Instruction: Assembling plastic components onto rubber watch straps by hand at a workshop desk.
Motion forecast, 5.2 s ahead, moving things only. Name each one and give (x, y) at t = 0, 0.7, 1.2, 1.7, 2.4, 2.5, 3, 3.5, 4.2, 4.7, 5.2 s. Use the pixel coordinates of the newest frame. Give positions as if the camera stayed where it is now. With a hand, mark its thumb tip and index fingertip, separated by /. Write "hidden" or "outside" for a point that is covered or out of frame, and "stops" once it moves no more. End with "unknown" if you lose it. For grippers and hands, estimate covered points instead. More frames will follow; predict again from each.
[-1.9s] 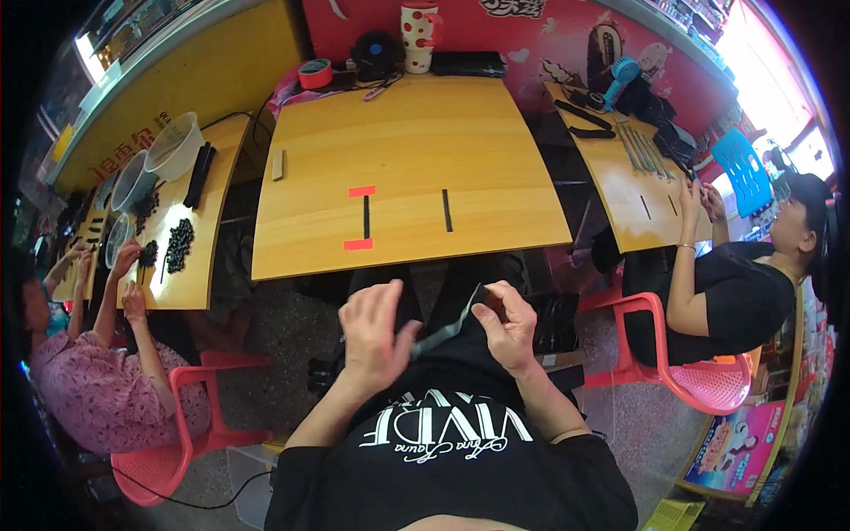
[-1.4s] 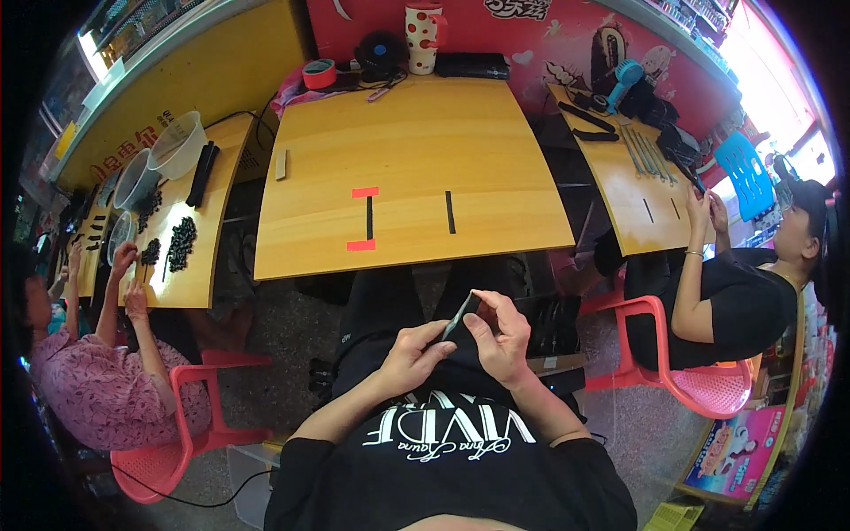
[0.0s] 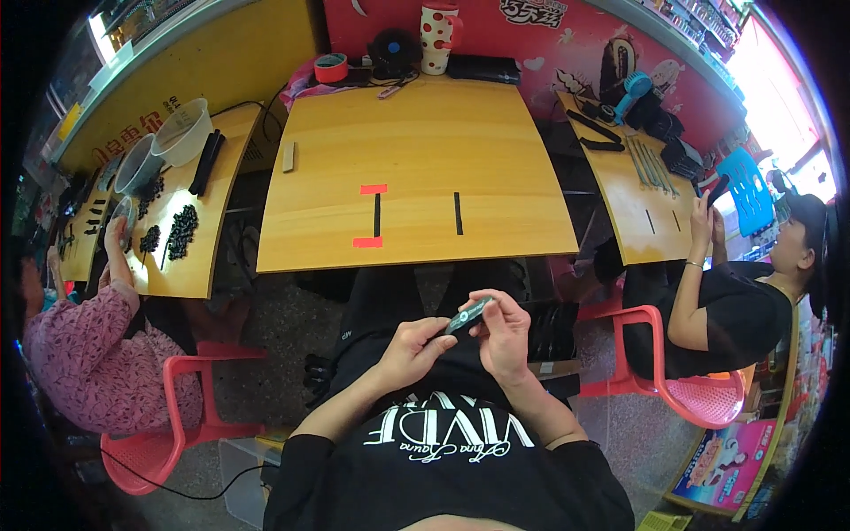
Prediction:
black watch strap with white logo: (460, 321) (461, 319) (463, 310) (464, 313) (490, 322) (463, 321) (466, 299) (462, 302) (474, 318) stops
left hand: (453, 341)/(458, 328) (455, 336)/(453, 314) (451, 326)/(454, 305) (465, 339)/(466, 323) (473, 345)/(478, 324) (462, 350)/(466, 336) (449, 311)/(445, 294) (444, 313)/(436, 296) (478, 334)/(486, 325) (471, 335)/(484, 335) (474, 328)/(477, 315)
right hand: (489, 301)/(474, 295) (503, 310)/(489, 300) (502, 307)/(490, 292) (459, 310)/(465, 295) (514, 297)/(510, 280) (462, 319)/(463, 309) (534, 294)/(518, 281) (530, 296)/(517, 284) (471, 326)/(478, 300) (469, 328)/(478, 307) (481, 314)/(479, 295)

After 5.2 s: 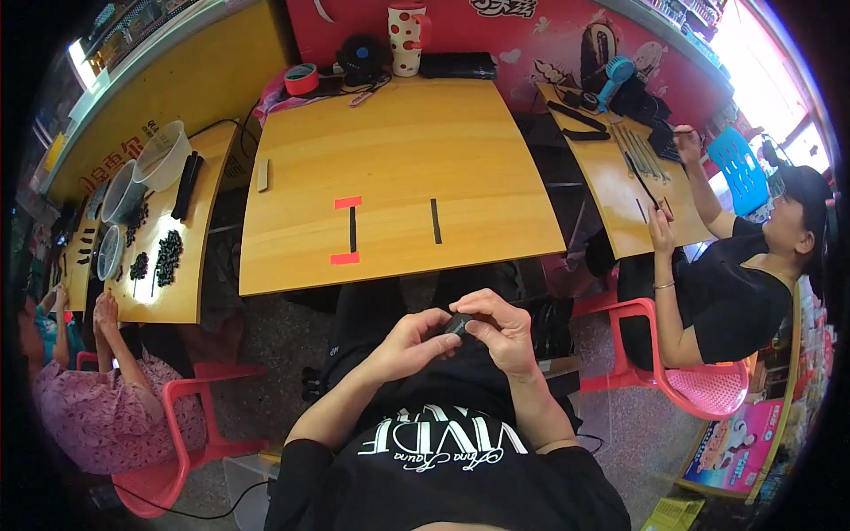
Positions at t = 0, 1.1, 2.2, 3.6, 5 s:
black watch strap with white logo: (456, 327) (436, 328) (273, 387) (235, 451) (399, 156)
left hand: (459, 341)/(462, 327) (445, 309)/(454, 292) unknown
right hand: (464, 326)/(461, 308) (469, 302)/(466, 296) (471, 304)/(468, 298) (462, 303)/(459, 297) (473, 309)/(467, 300)

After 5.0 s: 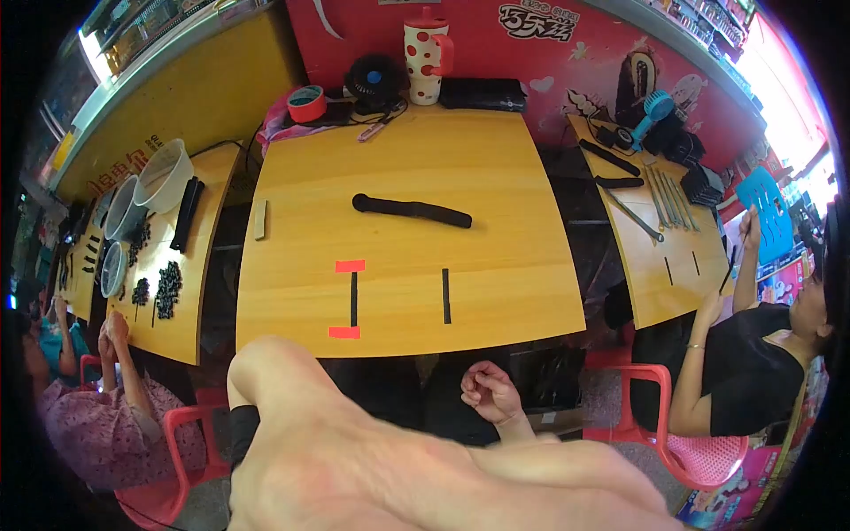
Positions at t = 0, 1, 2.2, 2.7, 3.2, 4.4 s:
left hand: (524, 388)/(629, 371) (423, 340)/(405, 331) (227, 239)/(252, 214) (211, 243)/(231, 215) (218, 239)/(238, 219) (422, 222)/(420, 204)
right hand: (482, 377)/(477, 369) (450, 417)/(440, 416) (550, 251)/(527, 247) (541, 244)/(515, 240) (535, 249)/(516, 249) (530, 222)/(519, 222)

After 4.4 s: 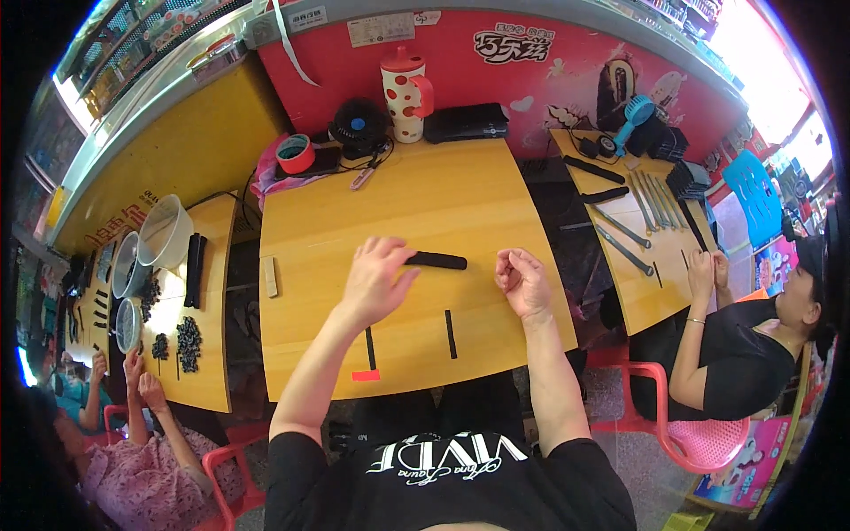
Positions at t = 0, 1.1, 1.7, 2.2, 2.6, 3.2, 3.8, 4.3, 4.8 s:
black watch strap with white logo: (422, 259) (450, 367) (450, 373) (453, 375) (454, 382) (445, 394) (453, 301) (456, 260) (442, 263)
left hand: (415, 270)/(411, 253) (446, 351)/(463, 351) (449, 367)/(458, 362) (449, 370)/(461, 368) (449, 371)/(464, 369) (450, 368)/(469, 361) (457, 327)/(470, 306) (446, 280)/(462, 270) (435, 283)/(452, 271)
right hand: (514, 253)/(504, 254) (481, 337)/(482, 320) (481, 346)/(485, 336) (479, 345)/(486, 340) (473, 352)/(476, 351) (481, 367)/(480, 343) (473, 359)/(493, 353) (503, 321)/(509, 318) (502, 313)/(503, 310)

